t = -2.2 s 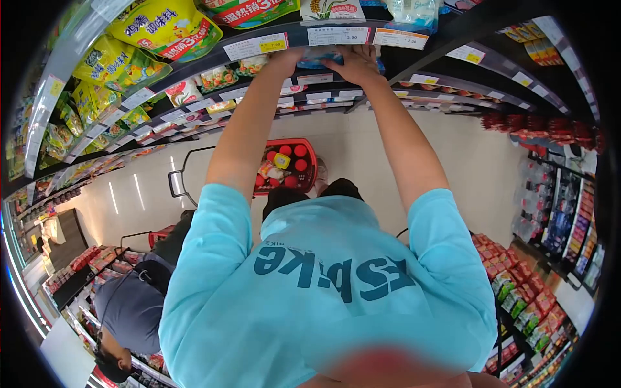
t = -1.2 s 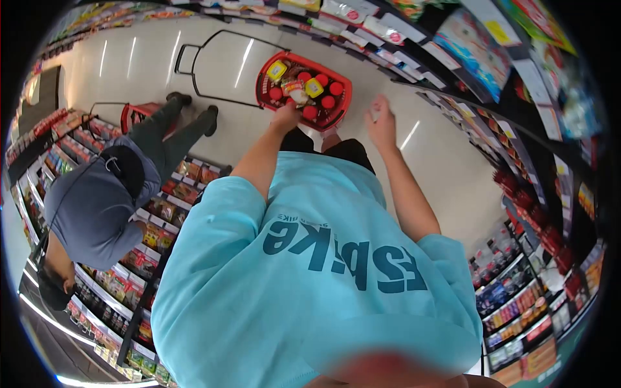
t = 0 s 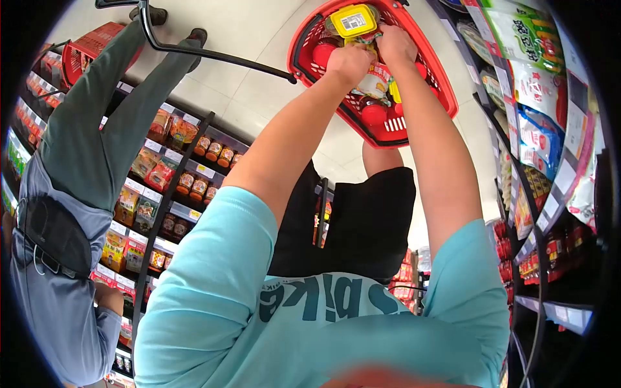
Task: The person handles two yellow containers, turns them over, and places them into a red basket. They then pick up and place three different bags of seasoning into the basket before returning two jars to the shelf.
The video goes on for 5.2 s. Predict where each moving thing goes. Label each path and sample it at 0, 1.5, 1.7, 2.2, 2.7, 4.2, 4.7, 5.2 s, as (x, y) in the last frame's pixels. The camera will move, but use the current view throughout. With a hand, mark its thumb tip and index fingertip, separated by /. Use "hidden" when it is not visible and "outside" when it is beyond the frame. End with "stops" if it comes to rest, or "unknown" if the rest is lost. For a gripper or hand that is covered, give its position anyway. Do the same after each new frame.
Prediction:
white seasoning bag with green border and red label: (373, 80) hidden hidden hidden outside hidden hidden hidden
white seasoning bag with green border and red label: (367, 42) outside hidden hidden hidden hidden hidden hidden
right hand: (380, 37)/(382, 29) outside/(515, 381) unknown

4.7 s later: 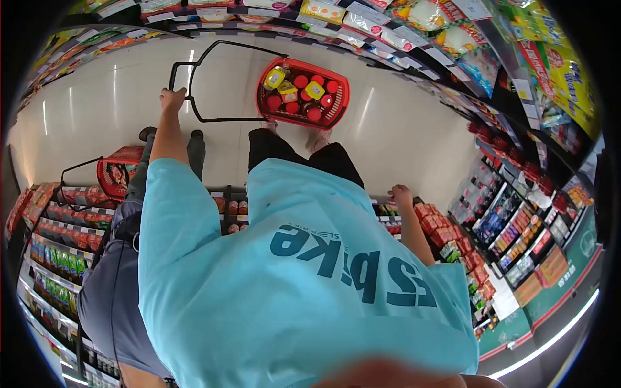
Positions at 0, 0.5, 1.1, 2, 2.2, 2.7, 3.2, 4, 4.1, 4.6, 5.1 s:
red shopping basket: (303, 93) (302, 93) (302, 94) (306, 96) (307, 96) (313, 99) (320, 99) (338, 111) (348, 115) (371, 122) (369, 121)
left hand: (182, 89)/(164, 91) (202, 96)/(191, 95) (187, 89)/(171, 85) (208, 93)/(191, 85) (214, 94)/(197, 85) (274, 93)/(262, 98) (364, 124)/(356, 126) (361, 130)/(349, 129) (369, 138)/(360, 136) (398, 148)/(391, 146) (393, 157)/(385, 156)
right hand: (393, 187)/(393, 185) (387, 192)/(386, 190) (376, 204)/(375, 203) (377, 206)/(373, 203) (377, 215)/(373, 212) (386, 228)/(382, 225) (404, 223)/(400, 221) (443, 215)/(439, 214) (447, 214)/(443, 213) (453, 206)/(449, 205) (452, 203)/(448, 201)

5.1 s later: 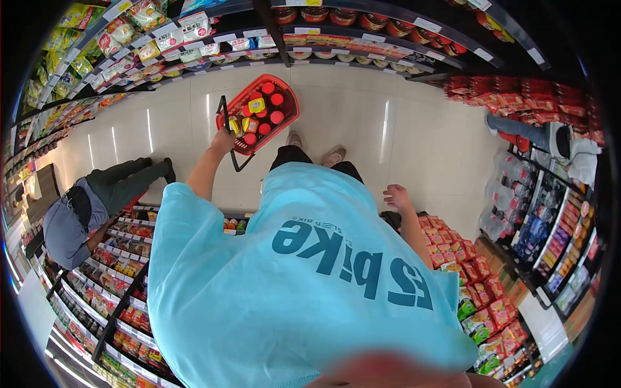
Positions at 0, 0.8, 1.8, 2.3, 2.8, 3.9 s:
red shopping basket: (258, 113) (259, 103) (315, 96) (366, 100) (381, 103) (361, 88)
left hand: (233, 134)/(229, 136) (248, 114)/(241, 116) (312, 108)/(303, 105) (354, 109)/(344, 107) (365, 115)/(354, 114) (272, 80)/(257, 72)
right hand: (389, 187)/(386, 187) (386, 185)/(383, 185) (405, 179)/(402, 179) (440, 175)/(436, 176) (440, 174)/(435, 174) (414, 155)/(411, 156)

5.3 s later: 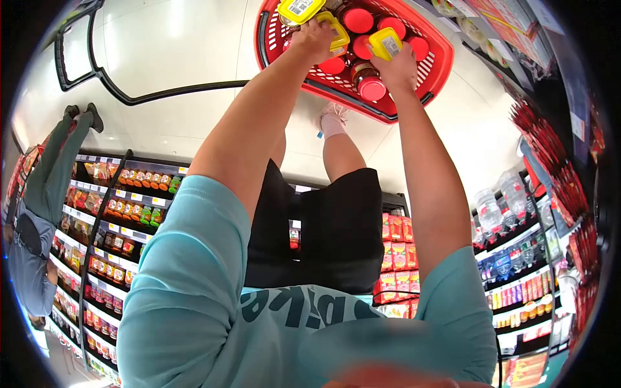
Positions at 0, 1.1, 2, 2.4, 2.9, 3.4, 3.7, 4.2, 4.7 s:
orange jar with yellow lid: (385, 45) (485, 319) hidden hidden hidden hidden hidden hidden hidden
orange jar with yellow lid: (332, 35) outside outside outside (516, 375) hidden hidden hidden hidden
left hand: (337, 50)/(325, 24) outside outside outside (497, 382)/(533, 366) unknown
right hand: (374, 60)/(403, 46) (460, 339)/(496, 297) unknown

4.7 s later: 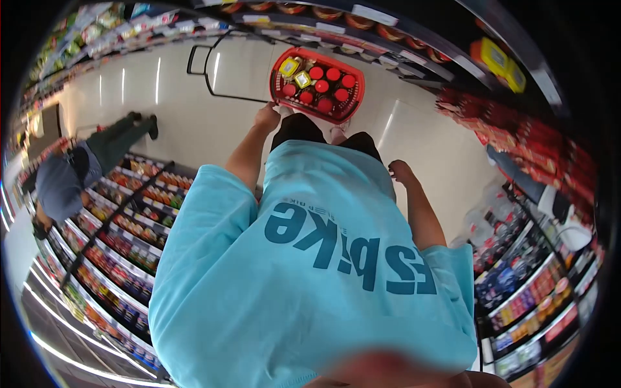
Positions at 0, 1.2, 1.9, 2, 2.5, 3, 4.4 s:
orange jar with yellow lid: (289, 67) (294, 64) (295, 67) (293, 67) (270, 80) (278, 95) (400, 92)
orange jar with yellow lid: (303, 80) hidden hidden hidden (305, 85) (345, 89) (474, 97)
left hand: (276, 113)/(273, 105) (289, 66)/(285, 62) (289, 69)/(286, 63) (287, 67)/(283, 62) (274, 86)/(260, 80) (279, 107)/(262, 81) (404, 123)/(402, 57)
right hand: (388, 168)/(387, 168) (297, 84)/(305, 74) (300, 84)/(305, 79) (298, 82)/(304, 78) (305, 80)/(318, 80) (371, 80)/(351, 74) (476, 99)/(481, 73)

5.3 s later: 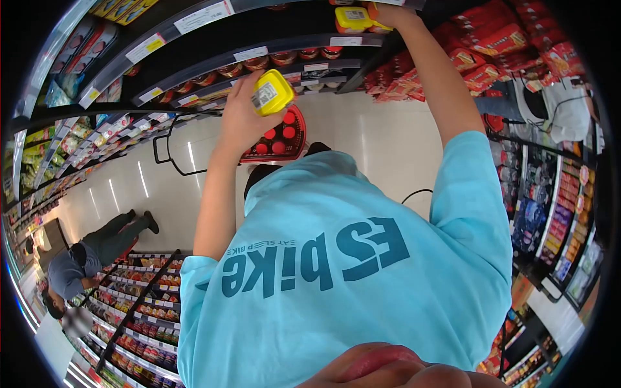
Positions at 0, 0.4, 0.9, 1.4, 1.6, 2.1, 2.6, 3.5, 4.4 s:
orange jar with yellow lid: (272, 93) (269, 93) (278, 87) (282, 79) (292, 62) (333, 8) (358, 9) stops
orange jar with yellow lid: (375, 12) (377, 15) (378, 14) (392, 13) stops
left hand: (284, 112)/(264, 72) (282, 111)/(260, 72) (290, 104)/(271, 64) (295, 95)/(275, 59) (305, 74)/(283, 43) (350, 16)/outside (368, 19)/(357, 0) (258, 119)/(255, 107) (203, 172)/(203, 168)
right hand: (369, 11)/outside (365, 6)/outside (368, 4)/outside (365, 33)/(382, 5) (352, 97)/(368, 78) (366, 187)/(371, 190) (364, 189)/(368, 195) (361, 172)/(362, 177) (295, 167)/(299, 167)

